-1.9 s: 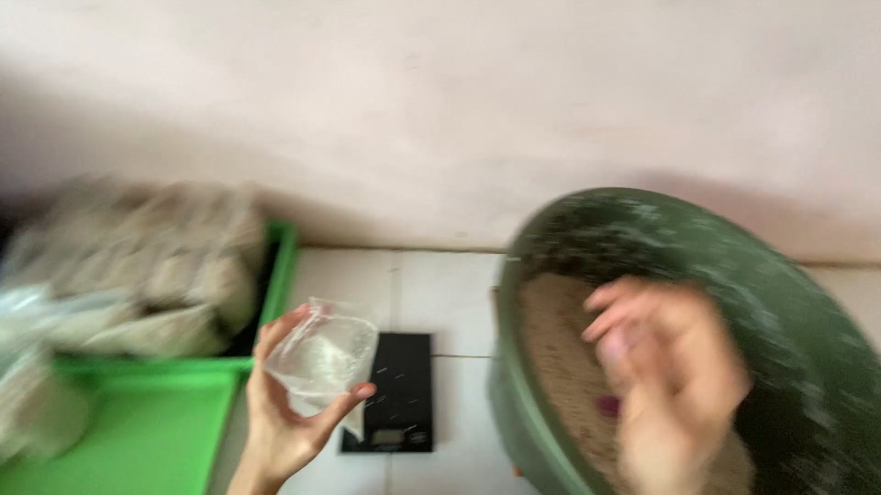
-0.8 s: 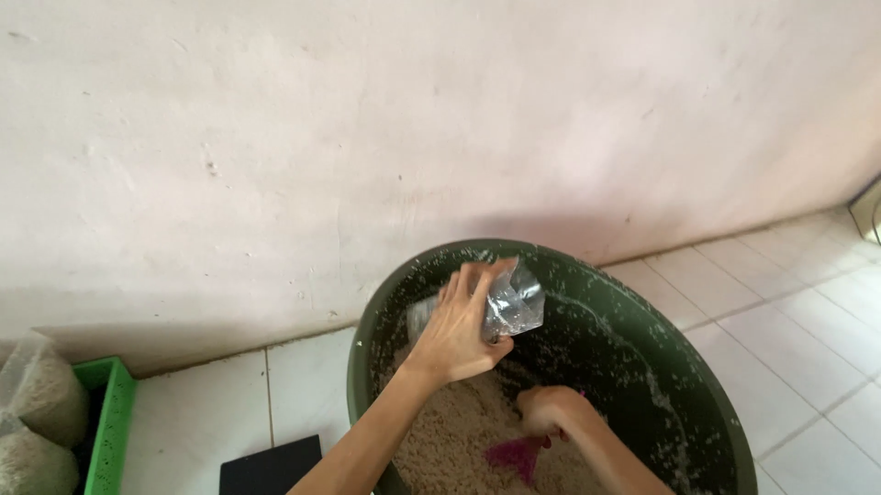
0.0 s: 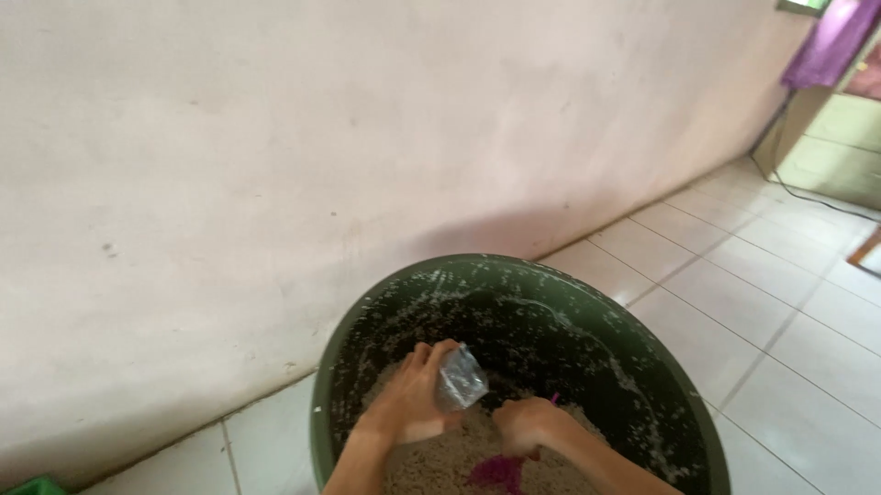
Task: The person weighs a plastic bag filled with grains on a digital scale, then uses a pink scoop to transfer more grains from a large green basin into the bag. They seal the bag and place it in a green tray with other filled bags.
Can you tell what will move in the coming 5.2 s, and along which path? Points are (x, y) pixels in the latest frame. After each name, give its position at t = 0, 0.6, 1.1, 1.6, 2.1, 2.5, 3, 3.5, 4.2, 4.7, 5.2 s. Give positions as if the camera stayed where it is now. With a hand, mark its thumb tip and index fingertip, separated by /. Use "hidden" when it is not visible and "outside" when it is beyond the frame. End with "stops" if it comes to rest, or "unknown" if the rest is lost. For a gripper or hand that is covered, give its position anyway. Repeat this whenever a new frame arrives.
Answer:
clear plastic bag: (454, 380) (451, 381) (458, 389) (452, 372) (430, 348) (427, 341) (442, 358) (456, 371) (453, 370) (435, 342) (425, 333)
pink plastic scoop: (501, 470) outside (544, 376) (489, 361) (493, 380) (452, 449) (513, 431) (534, 346) (494, 350) (493, 405) (492, 372)
left hand: (462, 418)/(459, 348) (461, 423)/(443, 347) (469, 430)/(449, 360) (464, 408)/(437, 343) (445, 378)/(405, 326) (444, 365)/(398, 310) (456, 393)/(421, 328) (475, 416)/(432, 337) (464, 408)/(435, 350) (443, 372)/(408, 321) (439, 361)/(391, 307)
right hand: (522, 451)/(513, 444) (505, 480)/(519, 485) (565, 376)/(575, 400) (505, 383)/(518, 402) (514, 398)/(525, 402) (476, 453)/(482, 457) (538, 430)/(541, 443) (558, 359)/(557, 382) (518, 368)/(523, 367) (507, 413)/(521, 412) (441, 386)/(452, 391)

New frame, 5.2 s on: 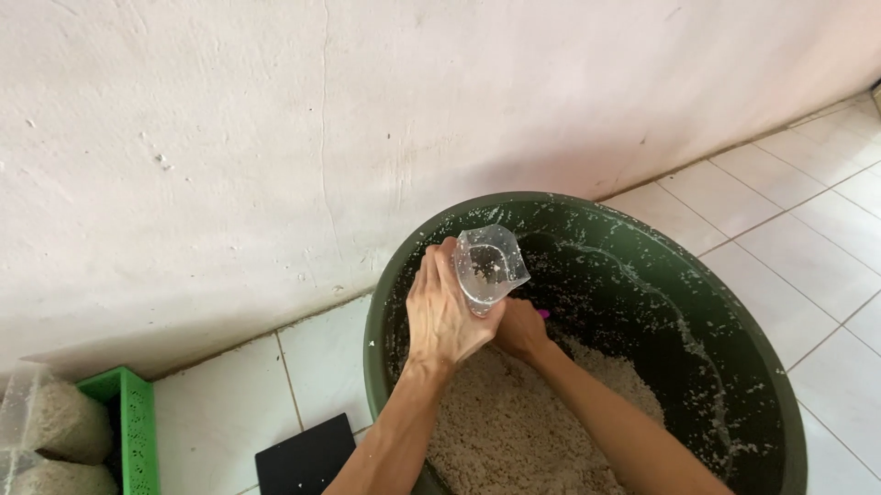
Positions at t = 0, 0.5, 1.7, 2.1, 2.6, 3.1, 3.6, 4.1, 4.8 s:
clear plastic bag: (486, 271) (494, 277) (502, 309) (490, 293) (481, 279) (493, 306) (507, 327) (512, 327) (493, 297)
pink plastic scoop: (541, 315) (534, 388) (548, 276) (517, 334) (523, 384) (590, 328) (573, 308) (546, 305) (517, 366)
left hand: (499, 301)/(452, 240) (505, 305)/(468, 248) (512, 347)/(477, 298) (503, 321)/(468, 274) (491, 306)/(458, 264) (500, 335)/(474, 290) (521, 362)/(494, 313) (526, 360)/(493, 309) (500, 317)/(468, 279)
right hand: (488, 323)/(498, 328) (549, 391)/(563, 402) (582, 311)/(594, 306) (544, 354)/(550, 353) (541, 386)/(544, 398) (634, 337)/(628, 356) (599, 318)/(606, 344) (580, 328)/(583, 320) (541, 371)/(543, 357)

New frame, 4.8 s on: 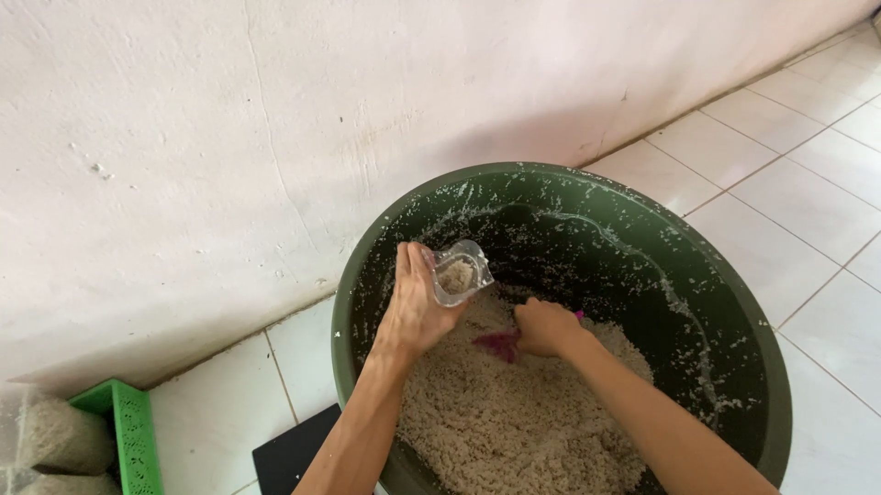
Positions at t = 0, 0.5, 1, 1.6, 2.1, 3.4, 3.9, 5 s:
clear plastic bag: (458, 276) (467, 300) (470, 296) (476, 299) (466, 298) (447, 311) (457, 308) (458, 309)
pink plastic scoop: (501, 342) (539, 357) (571, 299) (532, 266) (512, 268) (529, 347) (527, 268) (523, 282)
left hand: (467, 296)/(432, 261) (481, 330)/(448, 282) (474, 328)/(459, 263) (492, 327)/(464, 286) (494, 317)/(451, 290) (420, 281)/(422, 293) (437, 290)/(441, 293) (435, 288)/(437, 296)
right hand: (524, 345)/(527, 331) (552, 354)/(565, 357) (617, 303)/(622, 323) (551, 281)/(556, 307) (536, 286)/(545, 309) (557, 349)/(558, 355) (569, 276)/(569, 303) (553, 286)/(563, 310)

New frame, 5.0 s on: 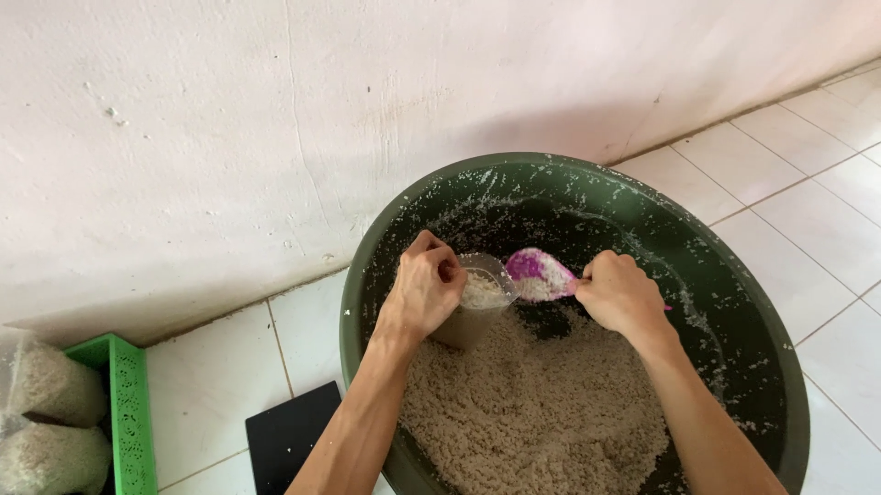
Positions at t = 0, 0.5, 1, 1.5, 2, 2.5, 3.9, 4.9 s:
pink plastic scoop: (551, 278) (524, 255) (522, 251) (519, 255) (559, 366) (540, 381) stops
left hand: (455, 274)/(456, 282) (457, 275)/(461, 276) (457, 276)/(464, 277) (456, 276)/(463, 277) (454, 273)/(462, 281) (454, 276)/(462, 279) (459, 272)/(469, 269) (474, 307)/(477, 286)
right hand: (575, 285)/(583, 311) (549, 285)/(553, 284) (552, 273)/(576, 218) (547, 278)/(558, 274) (585, 363)/(584, 353) (519, 281)/(522, 298) (512, 278)/(514, 300) (496, 292)/(486, 268)

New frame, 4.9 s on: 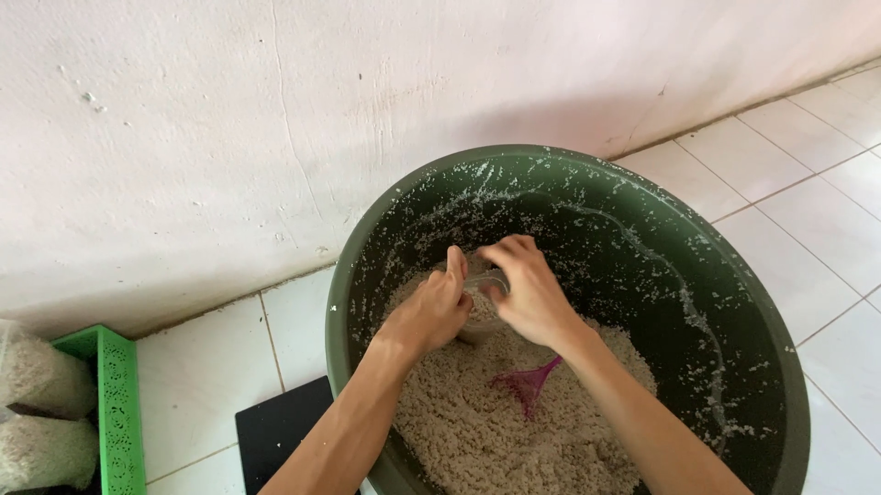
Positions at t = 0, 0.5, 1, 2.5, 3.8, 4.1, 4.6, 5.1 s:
clear plastic bag: (482, 302) (487, 307) (483, 305) (486, 303) (484, 315) (490, 308) (529, 279) (522, 266)
left hand: (467, 303)/(470, 282) (460, 298)/(460, 261) (461, 299)/(467, 280) (469, 267)/(468, 246) (469, 293)/(469, 300) (475, 269)/(462, 285) (525, 366)/(522, 243) (515, 327)/(509, 237)
right hand: (489, 288)/(480, 264) (508, 278)/(510, 292) (506, 298)/(494, 302) (522, 295)/(515, 260) (517, 305)/(508, 309) (521, 301)/(508, 290) (562, 243)/(570, 281) (602, 263)/(583, 277)

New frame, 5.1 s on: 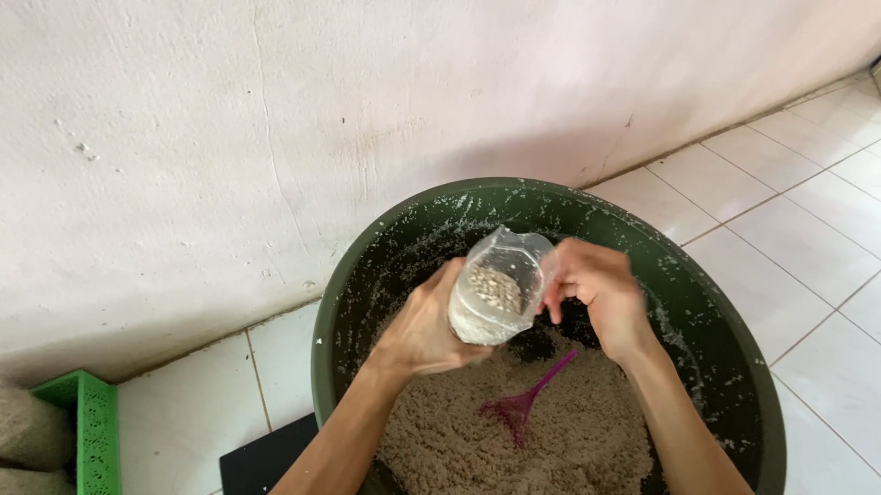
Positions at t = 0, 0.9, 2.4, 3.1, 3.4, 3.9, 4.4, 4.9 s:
clear plastic bag: (496, 289) (510, 248) (521, 242) (543, 241) (552, 236) (562, 236) (597, 238) (595, 234)
left hand: (493, 348)/(484, 262) (470, 295)/(466, 271) (486, 313)/(480, 298) (456, 280)/(458, 281) (434, 263)/(445, 274) (465, 283)/(461, 234) (481, 305)/(501, 268) (478, 328)/(479, 292)
right hand: (568, 282)/(552, 297) (473, 324)/(486, 251) (494, 336)/(500, 247) (537, 291)/(547, 230) (530, 283)/(543, 293) (496, 256)/(515, 285) (547, 238)/(548, 258) (556, 242)/(583, 246)

